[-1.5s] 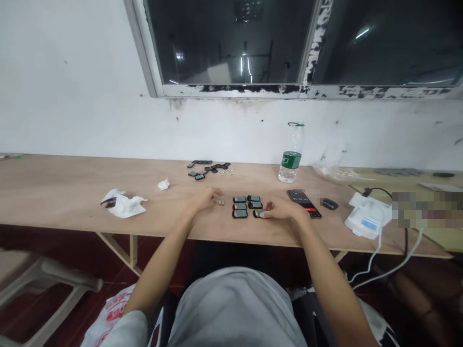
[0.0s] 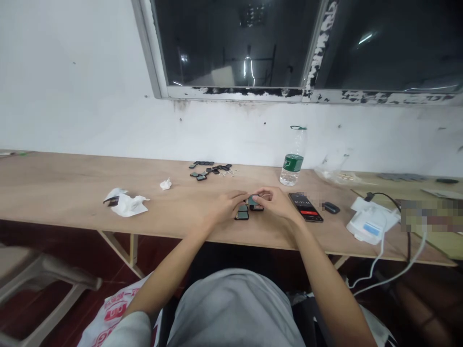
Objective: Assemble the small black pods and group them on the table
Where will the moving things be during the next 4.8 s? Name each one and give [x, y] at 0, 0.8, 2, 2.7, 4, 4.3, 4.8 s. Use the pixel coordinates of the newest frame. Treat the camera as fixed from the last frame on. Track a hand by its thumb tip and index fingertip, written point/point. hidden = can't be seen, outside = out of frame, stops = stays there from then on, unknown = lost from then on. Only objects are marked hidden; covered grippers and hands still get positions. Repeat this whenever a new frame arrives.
small black pod with grey-green face: [252, 200] [253, 200] hidden hidden [261, 216] stops
small black pod with grey-green face: [242, 215] [242, 215] [241, 215] [241, 218] [247, 196] stops
left hand: [243, 202]/[252, 195] [240, 198]/[248, 195] [215, 201]/[221, 194] [218, 200]/[221, 196] [237, 198]/[247, 193] [236, 197]/[247, 193] [233, 197]/[247, 193]
right hand: [252, 197]/[252, 197] [253, 196]/[255, 197] [247, 216]/[243, 215] [245, 225]/[244, 218] [247, 195]/[249, 193] stops

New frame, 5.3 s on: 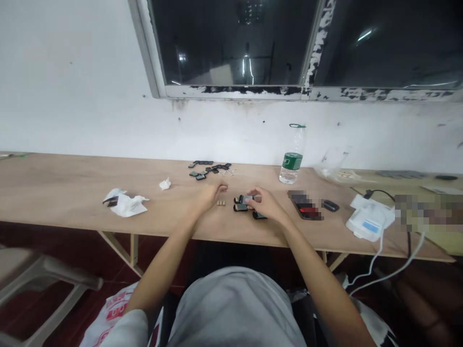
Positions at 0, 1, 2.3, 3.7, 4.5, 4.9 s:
small black pod with grey-green face: [246, 200] [241, 217] stops
small black pod with grey-green face: [241, 207] [240, 207] [244, 197] [245, 197] [244, 205] [240, 208]
left hand: [224, 187]/[227, 190] [209, 200]/[219, 195] [236, 197]/[244, 193] [232, 197]/[244, 193] [217, 192]/[219, 191] [213, 206]/[216, 200]
right hand: [246, 200]/[247, 196] [246, 207]/[239, 209] [245, 197]/[242, 195] [245, 196]/[244, 196] [247, 203]/[244, 202] [244, 206]/[239, 206]

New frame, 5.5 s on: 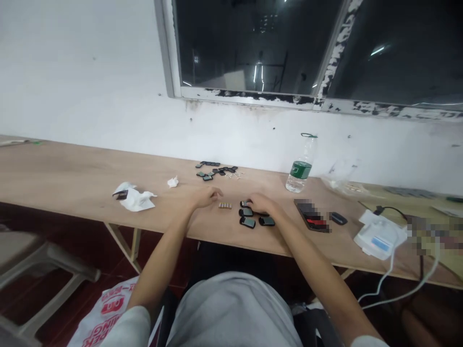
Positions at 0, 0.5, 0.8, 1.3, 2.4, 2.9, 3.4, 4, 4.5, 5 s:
left hand: [217, 198]/[222, 197] [236, 197]/[242, 197] [241, 198]/[250, 197] [239, 199]/[251, 196] [225, 191]/[225, 193] [214, 203]/[216, 201] [214, 197]/[219, 195] [217, 200]/[218, 201] stops
right hand: [247, 205]/[248, 208] [245, 198]/[245, 198] [250, 197]/[250, 198] [251, 197]/[252, 198] [255, 201]/[254, 199] [253, 206]/[247, 202] [273, 198]/[266, 194] [274, 212]/[271, 213] [281, 213]/[275, 209] [278, 207]/[270, 203]

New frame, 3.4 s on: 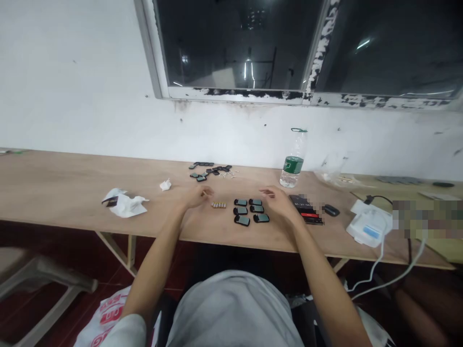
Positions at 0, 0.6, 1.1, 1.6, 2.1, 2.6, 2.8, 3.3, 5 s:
small black pod with grey-green face: [255, 201] [255, 201] [255, 201] [255, 201] [263, 200] [266, 201] [267, 201] [266, 200] [245, 198]
tiny metallic cylinder insert: [212, 204] [212, 204] [212, 204] [212, 204] [212, 204] [211, 204] [211, 203] [211, 200] [239, 197]
left hand: [207, 198]/[213, 195] [211, 201]/[213, 202] [211, 201]/[213, 202] [211, 201]/[213, 202] [209, 200]/[212, 201] [213, 206]/[214, 204] [213, 208]/[213, 203] [213, 203]/[212, 202] [245, 203]/[241, 194]
right hand: [266, 196]/[259, 192] [268, 210]/[266, 211] [275, 210]/[270, 206] [272, 204]/[264, 201] [269, 202]/[263, 202] [269, 205]/[267, 198] [270, 205]/[265, 204] [268, 202]/[265, 201] [249, 197]/[248, 194]

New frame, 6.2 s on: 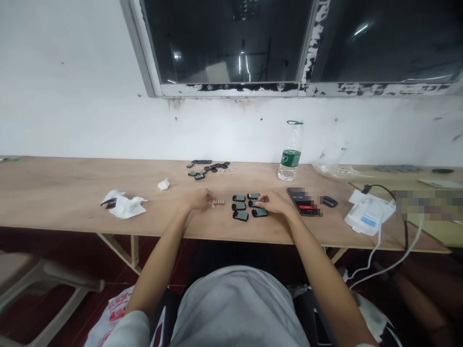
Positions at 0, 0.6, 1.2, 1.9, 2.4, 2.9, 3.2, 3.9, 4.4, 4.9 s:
small black pod with grey-green face: [255, 203] [255, 195] [252, 194] [245, 195] [241, 199] [257, 199] [255, 201] stops
small black pod with grey-green face: [260, 212] [260, 212] [260, 212] [260, 212] [260, 212] [260, 212] [260, 212] [259, 212] [254, 200] [247, 195]
tiny metallic cylinder insert: [216, 202] [216, 202] [216, 202] [216, 202] [216, 202] [216, 202] [215, 202] [214, 203] [215, 201] [233, 192]
tiny metallic cylinder insert: [213, 201] [213, 201] [221, 193] [238, 192] hidden hidden hidden hidden hidden hidden
right hand: [255, 204]/[258, 205] [256, 195]/[259, 194] [252, 193]/[254, 192] [245, 193]/[246, 192] [242, 197]/[243, 195] [261, 197]/[259, 196] [260, 197]/[257, 200] [261, 215]/[262, 212] [256, 201]/[257, 198] [248, 194]/[250, 193]

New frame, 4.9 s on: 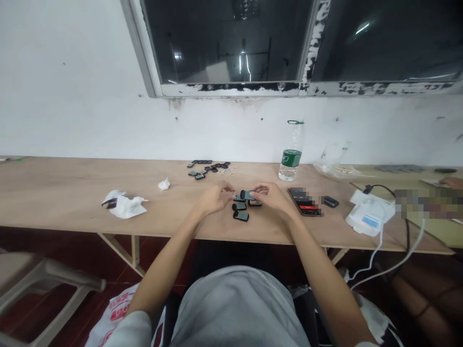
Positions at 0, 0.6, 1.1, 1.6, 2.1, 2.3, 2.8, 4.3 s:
small black pod with grey-green face: [247, 195] [247, 195] [243, 200] [260, 207] [258, 208] hidden hidden [258, 208]
small black pod with grey-green face: [241, 215] [241, 215] [241, 215] [241, 215] [241, 215] [241, 215] [243, 217] [242, 194]
tiny metallic cylinder insert: hidden hidden hidden hidden [218, 201] [218, 201] [217, 202] [236, 193]
left hand: [235, 196]/[234, 191] [242, 196]/[242, 195] [242, 207]/[238, 197] [227, 202]/[225, 195] [221, 207]/[218, 203] [219, 206]/[216, 203] [215, 205]/[215, 202] [238, 195]/[239, 193]
right hand: [249, 194]/[251, 193] [247, 194]/[248, 193] [244, 200]/[245, 197] [258, 207]/[263, 203] [255, 205]/[255, 206] [243, 214]/[240, 213] [246, 220]/[241, 213] [244, 192]/[243, 191]

